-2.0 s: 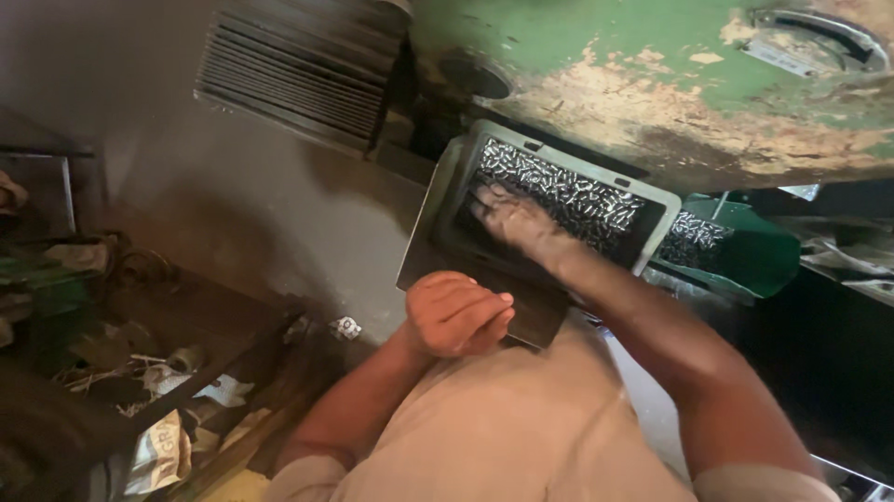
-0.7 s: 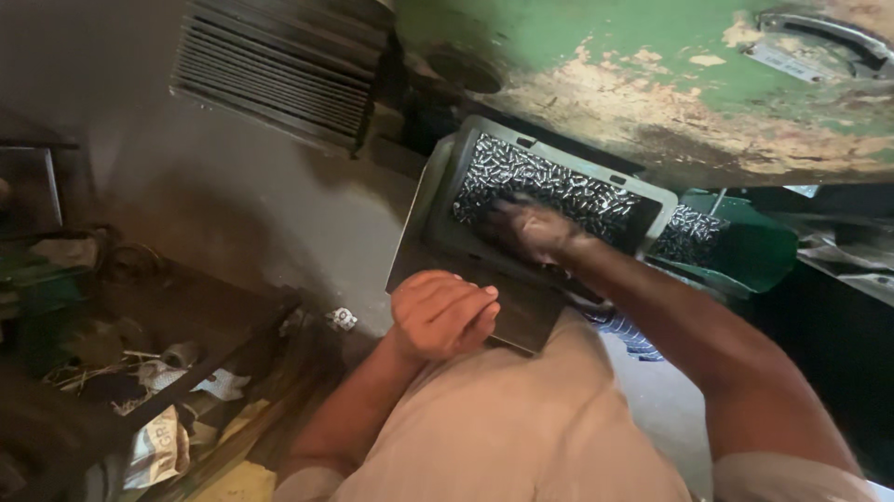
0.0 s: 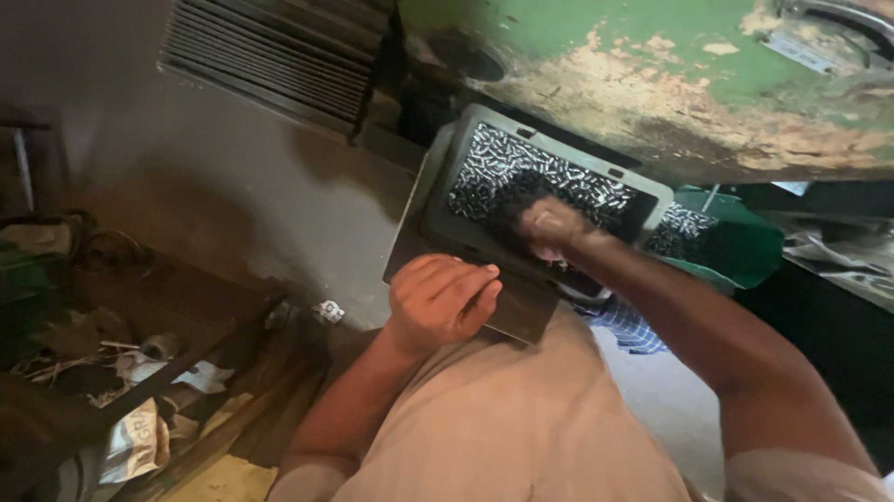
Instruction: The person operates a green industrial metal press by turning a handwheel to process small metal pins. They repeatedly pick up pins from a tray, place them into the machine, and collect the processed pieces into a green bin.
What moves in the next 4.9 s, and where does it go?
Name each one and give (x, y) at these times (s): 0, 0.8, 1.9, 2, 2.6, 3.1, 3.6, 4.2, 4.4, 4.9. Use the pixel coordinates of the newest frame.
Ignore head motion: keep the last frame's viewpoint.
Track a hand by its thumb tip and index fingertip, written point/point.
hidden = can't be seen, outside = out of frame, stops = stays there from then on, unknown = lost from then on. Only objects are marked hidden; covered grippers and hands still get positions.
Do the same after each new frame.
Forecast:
handful of small metal pins: hidden hidden (574, 202) (589, 218) (580, 222) (609, 265) (662, 270) (709, 283) (705, 272) (690, 283)
left hand: (498, 277)/(491, 269) (503, 273)/(494, 266) (501, 280)/(495, 269) (499, 276)/(493, 266) (506, 274)/(502, 270) (500, 274)/(498, 265) (545, 273)/(551, 241) (586, 235)/(628, 174) (592, 261)/(642, 174) (605, 243)/(640, 164)
right hand: (532, 209)/(530, 218) (522, 227)/(533, 231) (564, 182)/(561, 189) (595, 180)/(585, 194) (597, 206)/(582, 200) (632, 245)/(613, 241) (681, 258)/(677, 243) (731, 271)/(730, 255) (727, 262)/(728, 250) (710, 276)/(710, 260)

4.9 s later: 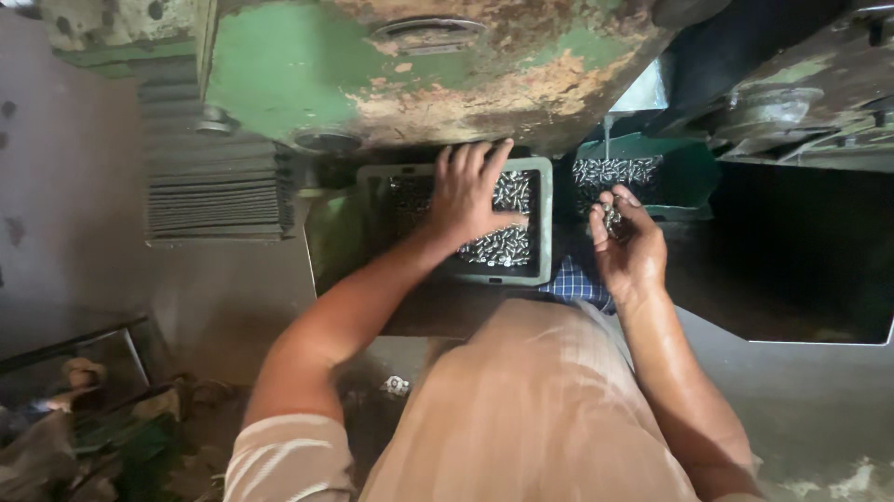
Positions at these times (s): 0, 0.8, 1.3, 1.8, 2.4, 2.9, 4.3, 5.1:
handful of small metal pins: (613, 218) (609, 220) (608, 221) (605, 224) (610, 218) (633, 94) hidden hidden
left hand: (520, 221)/(503, 146) (483, 271)/(521, 269) (482, 265)/(516, 266) (491, 267)/(521, 264) (510, 229)/(505, 219) (505, 201)/(511, 154) (525, 218)/(523, 155) (527, 214)/(524, 155)
right hand: (624, 203)/(620, 189) (618, 204)/(614, 191) (618, 205)/(614, 192) (615, 209)/(610, 196) (620, 197)/(616, 189) (646, 60)/(637, 42) (659, 52)/(652, 43) (661, 54)/(655, 44)

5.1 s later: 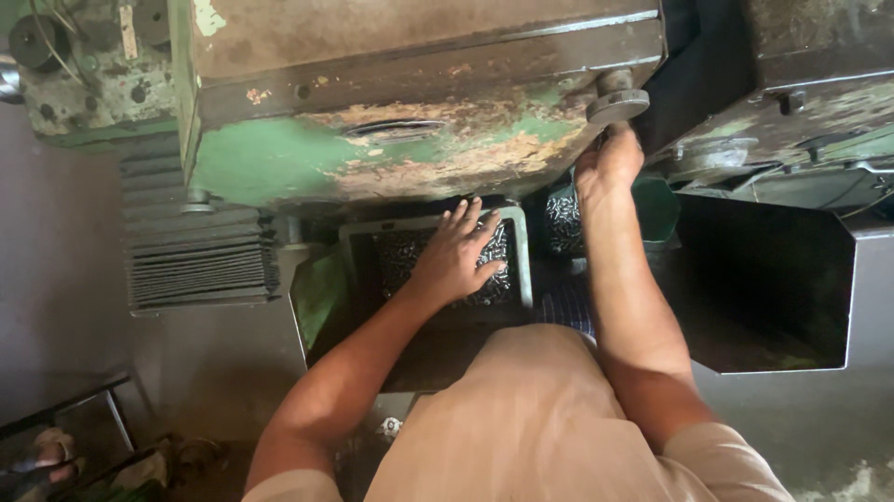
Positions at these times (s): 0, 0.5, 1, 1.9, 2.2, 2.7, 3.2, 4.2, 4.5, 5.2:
left hand: (501, 266)/(495, 211) (502, 266)/(494, 212) (502, 268)/(493, 215) (490, 238)/(482, 216) (484, 234)/(475, 213) (491, 231)/(483, 202) (497, 234)/(490, 208) stops
right hand: (614, 111)/(608, 101) (619, 105)/(610, 93) (616, 100)/(608, 91) (606, 95)/(594, 85) (596, 85)/(579, 74) (605, 111)/(595, 102) (611, 124)/(611, 113) (625, 117)/(616, 105) (617, 108)/(606, 100) (617, 105)/(608, 100)

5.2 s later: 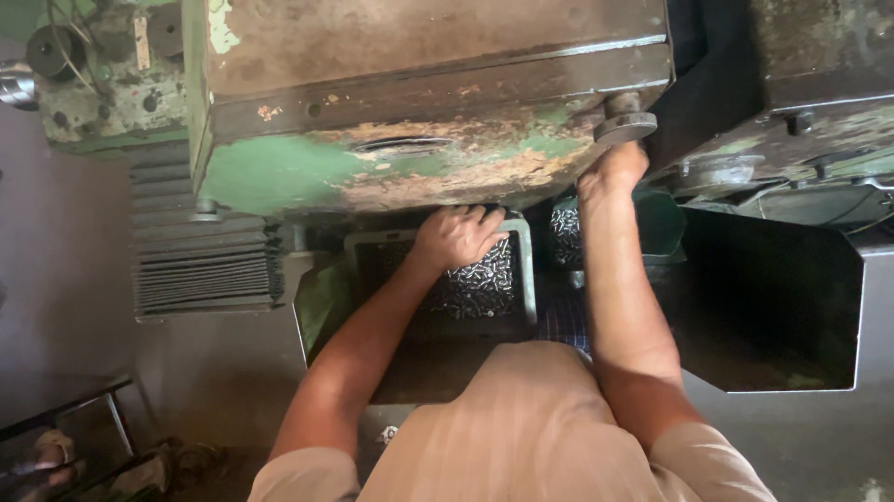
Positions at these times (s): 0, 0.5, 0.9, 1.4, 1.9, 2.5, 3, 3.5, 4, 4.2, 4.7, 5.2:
right hand: (628, 109)/(618, 104) (626, 110)/(615, 103) (625, 111)/(617, 104) (625, 129)/(611, 116) (625, 128)/(613, 114) (628, 132)/(619, 115) (625, 122)/(618, 109) (625, 118)/(619, 108) (623, 112)/(613, 104) (624, 112)/(613, 104) (624, 116)/(615, 105) (622, 131)/(607, 117)

